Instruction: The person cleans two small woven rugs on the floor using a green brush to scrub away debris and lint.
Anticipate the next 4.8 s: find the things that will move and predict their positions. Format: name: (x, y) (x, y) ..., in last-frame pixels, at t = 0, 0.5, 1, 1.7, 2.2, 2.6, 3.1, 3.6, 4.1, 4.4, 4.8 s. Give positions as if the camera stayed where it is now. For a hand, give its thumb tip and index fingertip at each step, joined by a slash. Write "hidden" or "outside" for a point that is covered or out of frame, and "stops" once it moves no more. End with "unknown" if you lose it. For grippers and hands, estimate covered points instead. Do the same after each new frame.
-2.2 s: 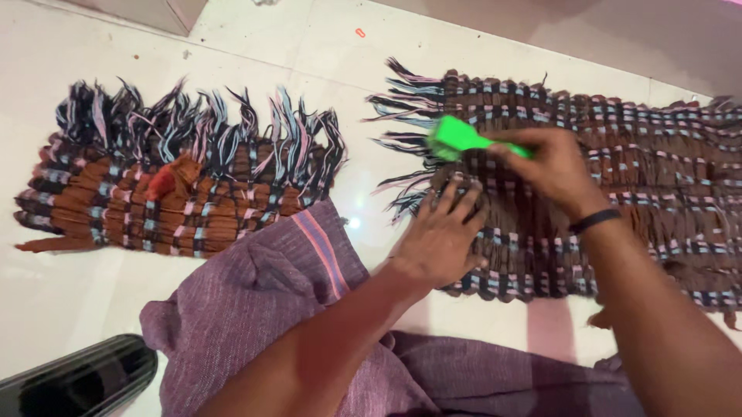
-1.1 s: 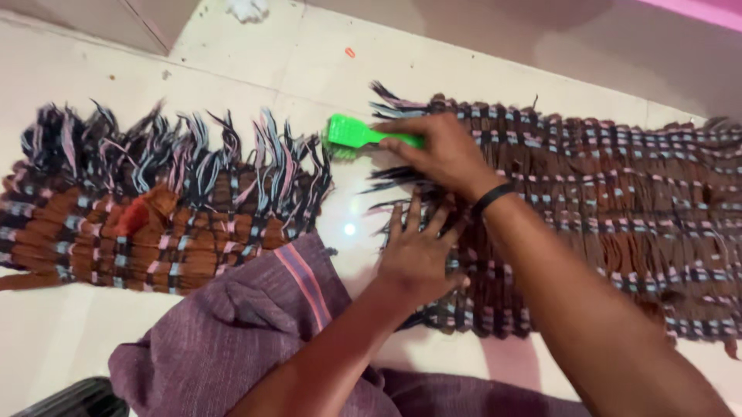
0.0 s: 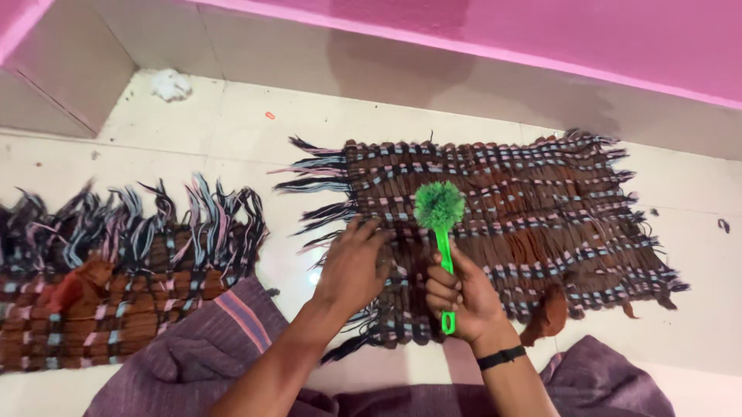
green scrub brush: (443, 241) (501, 281) (611, 303) outside (661, 273) (622, 261) (522, 271) (439, 274) (497, 263) (457, 269) (438, 229)
left hand: (384, 261)/(387, 233) (530, 264)/(532, 240) (628, 276)/(626, 265) outside (631, 208)/(632, 226) (585, 218)/(588, 215) (405, 279)/(405, 234) (380, 298)/(378, 223) (374, 306)/(363, 231) (366, 311)/(363, 224) (377, 289)/(380, 240)
right hand: (451, 244)/(441, 262) (513, 283)/(498, 307) (629, 303)/(612, 319) outside (675, 289)/(649, 290) (624, 276)/(609, 271) (531, 302)/(530, 283) (451, 309)/(451, 290) (515, 312)/(516, 292) (489, 291)/(480, 278) (452, 269)/(449, 250)

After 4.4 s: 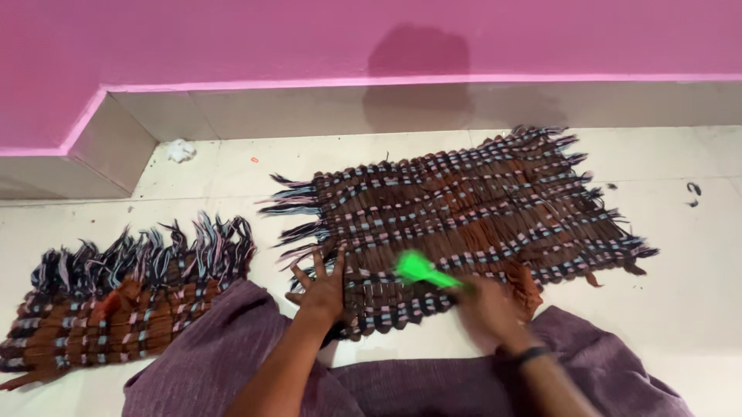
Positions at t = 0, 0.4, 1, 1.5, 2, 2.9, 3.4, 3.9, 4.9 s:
green scrub brush: (430, 275) (405, 241) (491, 238) (394, 284) (376, 282) (424, 231) (371, 210) (340, 203) (482, 197)
left hand: (352, 321)/(343, 246) (358, 300)/(356, 258) (376, 289)/(359, 254) (352, 326)/(347, 251) (355, 325)/(346, 254) (371, 324)/(359, 268) (374, 295)/(362, 253) (367, 271)/(358, 239) (369, 267)/(361, 225)
right hand: (460, 290)/(454, 281) (420, 274)/(419, 258) (513, 254)/(517, 255) (416, 312)/(415, 310) (399, 299)/(396, 301) (444, 238)/(448, 241) (393, 212)/(398, 210) (364, 212)/(366, 207) (498, 220)/(507, 221)

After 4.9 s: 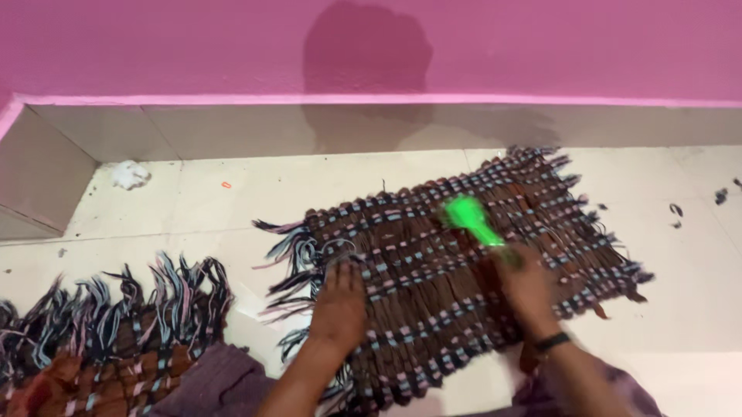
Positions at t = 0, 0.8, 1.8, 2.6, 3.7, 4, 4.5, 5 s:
green scrub brush: (479, 227) (387, 293) (432, 332) (505, 337) (477, 272) (646, 272) (449, 220) (487, 199)
left hand: (360, 307)/(349, 261) (354, 321)/(333, 256) (368, 364)/(361, 283) (357, 366)/(362, 292) (454, 287)/(421, 249) (453, 284)/(421, 248) (470, 275)/(435, 239) (465, 274)/(436, 237)
right hand: (498, 254)/(505, 252) (424, 313)/(426, 308) (467, 358)/(466, 345) (542, 347)/(533, 340) (522, 290)/(516, 284) (683, 291)/(674, 298) (477, 228)/(473, 217) (523, 227)/(519, 219)

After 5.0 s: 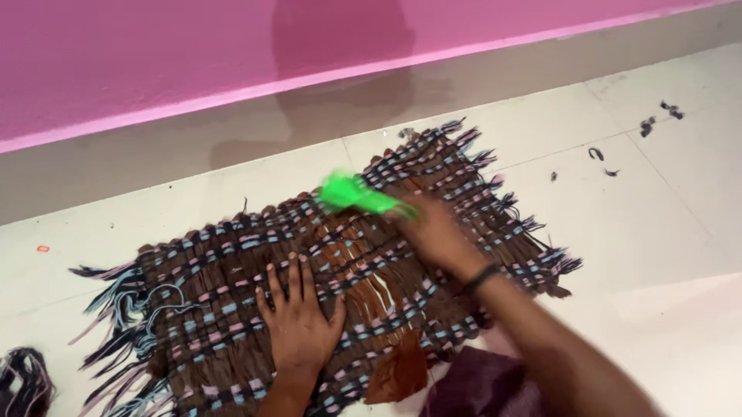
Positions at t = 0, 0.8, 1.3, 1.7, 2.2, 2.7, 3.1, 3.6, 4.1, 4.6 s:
green scrub brush: (363, 198) (426, 148) (389, 203) (446, 168) (445, 173) (475, 184) (469, 191) (459, 193) (447, 202) (491, 194)
left hand: (340, 296)/(302, 259) (382, 251)/(360, 211) (378, 247)/(354, 210) (376, 249)/(349, 210) (376, 245)/(338, 208) (372, 245)/(336, 211) stops
right hand: (404, 223)/(404, 213) (459, 153)/(457, 152) (439, 213)/(436, 209) (469, 195)/(478, 179) (461, 218)/(461, 202) (477, 225)/(473, 218) (499, 220)/(486, 222) (490, 222)/(480, 224) (485, 226)/(472, 226) (529, 224)/(515, 225)

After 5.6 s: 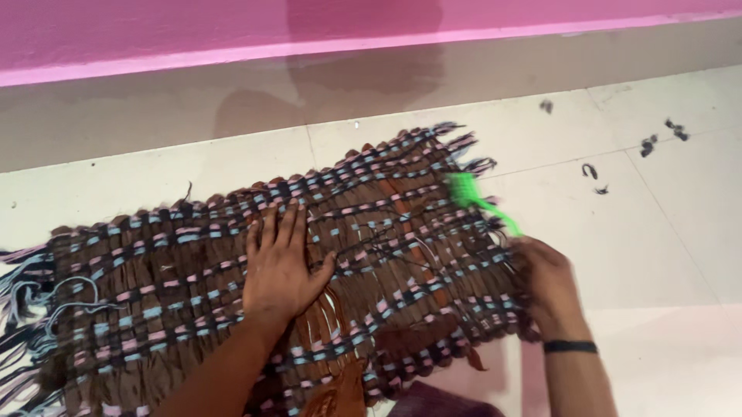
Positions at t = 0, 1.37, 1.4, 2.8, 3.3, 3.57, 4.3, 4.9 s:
green scrub brush: (482, 204) (341, 240) (328, 267) (455, 254) (468, 253) (432, 292) (555, 311) (506, 328)
left hand: (330, 252)/(297, 207) (332, 320)/(285, 265) (331, 327)/(283, 274) (308, 337)/(262, 288) (336, 361)/(319, 303) (328, 337)/(294, 282) (327, 396)/(341, 361) (319, 391)/(338, 349)
right hand: (518, 246)/(507, 243) (388, 276)/(389, 260) (372, 284)/(375, 267) (498, 297)/(492, 298) (514, 295)/(505, 297) (497, 313)/(487, 306) (618, 362)/(604, 338) (553, 353)/(545, 345)

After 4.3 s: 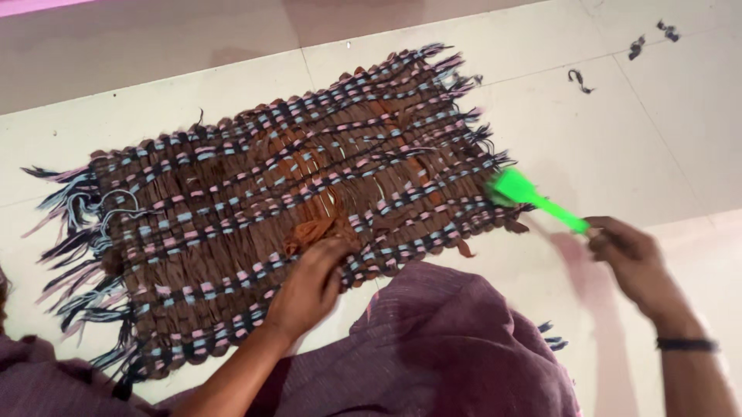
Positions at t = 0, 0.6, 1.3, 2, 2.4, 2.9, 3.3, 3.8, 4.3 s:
green scrub brush: (537, 200) (492, 216) (413, 225) (483, 153) (524, 170) (454, 114) (546, 100) (588, 90) (407, 86)
left hand: (336, 268)/(346, 241) (329, 266)/(344, 232) (327, 256)/(335, 220) (352, 229)/(351, 195) (372, 217)/(360, 174) (377, 207)/(356, 179) (383, 188)/(359, 147) (381, 183)/(357, 145) (387, 169)/(359, 123)
right hand: (589, 236)/(579, 220) (531, 231)/(525, 227) (469, 237)/(465, 235) (514, 201)/(505, 196) (566, 206)/(555, 199) (459, 150)/(456, 152) (539, 142)/(531, 142) (575, 117)/(572, 123) (441, 114)/(443, 114)

